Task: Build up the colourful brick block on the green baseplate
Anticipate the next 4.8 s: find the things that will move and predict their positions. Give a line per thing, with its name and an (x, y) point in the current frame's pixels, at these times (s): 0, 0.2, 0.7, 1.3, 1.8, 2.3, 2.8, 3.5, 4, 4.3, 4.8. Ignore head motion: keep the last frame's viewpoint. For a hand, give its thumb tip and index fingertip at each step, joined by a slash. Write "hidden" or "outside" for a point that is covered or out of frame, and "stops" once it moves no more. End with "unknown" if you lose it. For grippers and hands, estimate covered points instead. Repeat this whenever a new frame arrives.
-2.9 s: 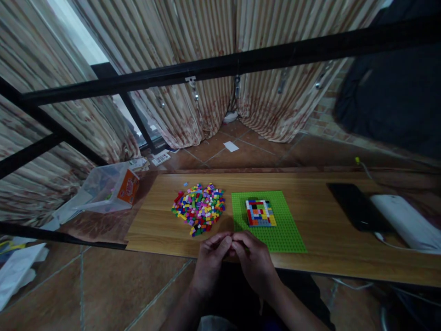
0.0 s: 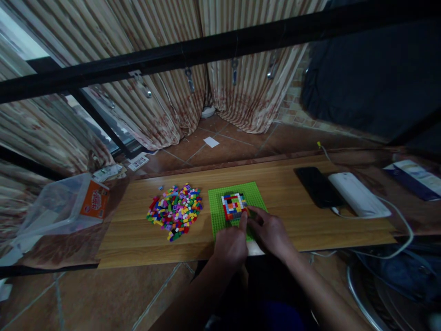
green baseplate with colourful brick block: (238, 211) (238, 211) (238, 211) (238, 211) (238, 211) (238, 211) (238, 211) (238, 211) (238, 212) (245, 213) (252, 222)
left hand: (240, 239)/(244, 213) (237, 240)/(244, 213) (217, 236)/(217, 220) (213, 237)/(217, 232) (213, 238)/(217, 233) (213, 238)/(217, 234) (214, 238)/(217, 234) (214, 237)/(217, 234) (222, 242)/(224, 235) (250, 260)/(255, 249) (298, 270)/(298, 252)
right hand: (249, 219)/(247, 208) (265, 220)/(260, 213) (258, 217)/(256, 211) (251, 215)/(249, 203) (250, 215)/(248, 210) (250, 213)/(249, 210) (246, 212)/(248, 211) (261, 208)/(262, 207) (267, 216)/(265, 213) (271, 204)/(267, 201) (251, 193)/(244, 194)

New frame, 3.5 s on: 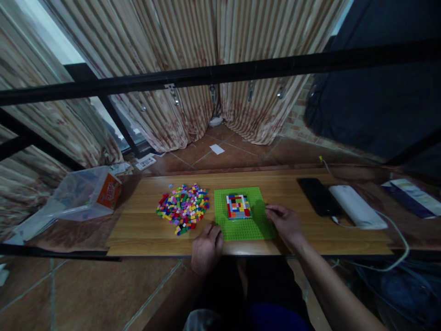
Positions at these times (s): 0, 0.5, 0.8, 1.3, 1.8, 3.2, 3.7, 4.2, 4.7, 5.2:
green baseplate with colourful brick block: (241, 212) (243, 213) (249, 215) (255, 225) (253, 227) stops
small green brick: hidden hidden hidden hidden hidden hidden hidden hidden (189, 229) (255, 205)
left hand: (219, 234)/(221, 232) (226, 240)/(229, 233) (252, 258)/(257, 248) (298, 271)/(298, 254) (240, 268)/(251, 266) (144, 214)/(145, 209) stops
right hand: (264, 210)/(265, 210) (270, 219)/(268, 217) (274, 209)/(270, 206) (255, 197)/(249, 197) (253, 196)/(248, 197) (193, 230)/(191, 230) (195, 229)/(192, 229) (194, 231)/(191, 230) (191, 230)/(189, 233) (255, 204)/(257, 205)

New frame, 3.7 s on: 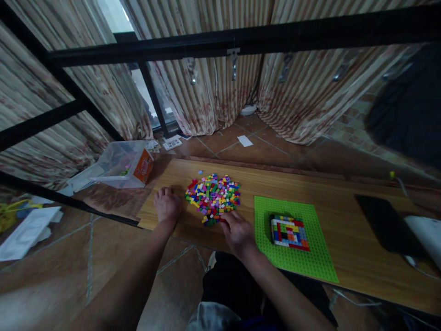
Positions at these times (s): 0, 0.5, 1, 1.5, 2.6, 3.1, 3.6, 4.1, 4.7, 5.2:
small green brick: hidden hidden (217, 221) (299, 214) (293, 217) (293, 218) (294, 222) stops
right hand: (222, 222)/(219, 222) (222, 224)/(218, 222) (219, 223)/(216, 225) (300, 214)/(300, 213) (293, 217)/(292, 223) (293, 217)/(292, 222) (311, 202)/(308, 206) (241, 217)/(237, 215) (229, 205)/(226, 204) (213, 199)/(211, 198)

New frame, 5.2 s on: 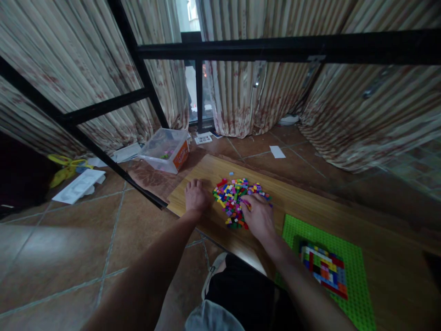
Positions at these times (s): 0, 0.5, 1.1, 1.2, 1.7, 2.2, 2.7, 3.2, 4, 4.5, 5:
blue brick: hidden hidden hidden hidden hidden hidden hidden (287, 212) (323, 245) (323, 247) (316, 245)
right hand: (243, 202)/(240, 201) (235, 201)/(235, 196) (224, 198)/(220, 195) (225, 198)/(221, 196) (227, 193)/(226, 193) (227, 194)/(225, 195) (229, 196)/(225, 198) (290, 216)/(286, 210) (329, 247)/(321, 240) (333, 242)/(322, 237) (322, 243)/(316, 239)

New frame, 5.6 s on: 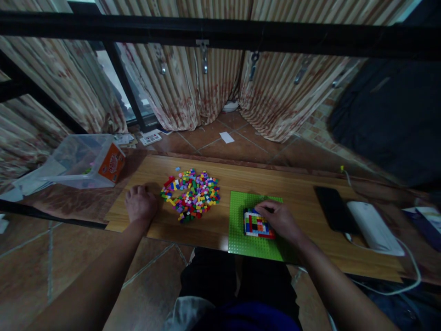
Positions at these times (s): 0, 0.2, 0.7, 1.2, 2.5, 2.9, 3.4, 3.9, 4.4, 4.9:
small red brick: hidden hidden hidden (199, 216) (199, 216) (199, 216) (199, 219) (204, 225) (253, 207) (250, 210)
right hand: (256, 208)/(255, 212) (257, 208)/(256, 214) (260, 207)/(258, 211) (258, 209)/(257, 212) (199, 226)/(198, 224) (199, 217)/(199, 217) (200, 221)/(198, 220) (204, 225)/(201, 229) (255, 206)/(250, 203) (250, 210)/(249, 208)

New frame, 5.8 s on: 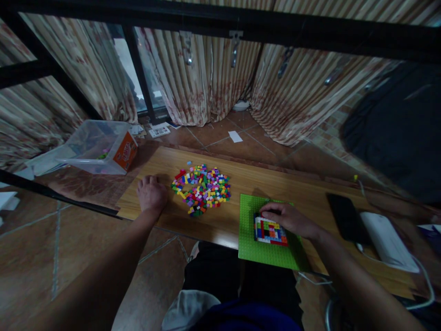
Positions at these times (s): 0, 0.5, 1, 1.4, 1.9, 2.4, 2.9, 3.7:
right hand: (262, 214)/(260, 216) (261, 214)/(260, 217) (260, 213)/(258, 216) (259, 213)/(258, 216) (262, 214)/(261, 219) (261, 214)/(262, 217) (251, 202)/(247, 204) (187, 207)/(191, 205)

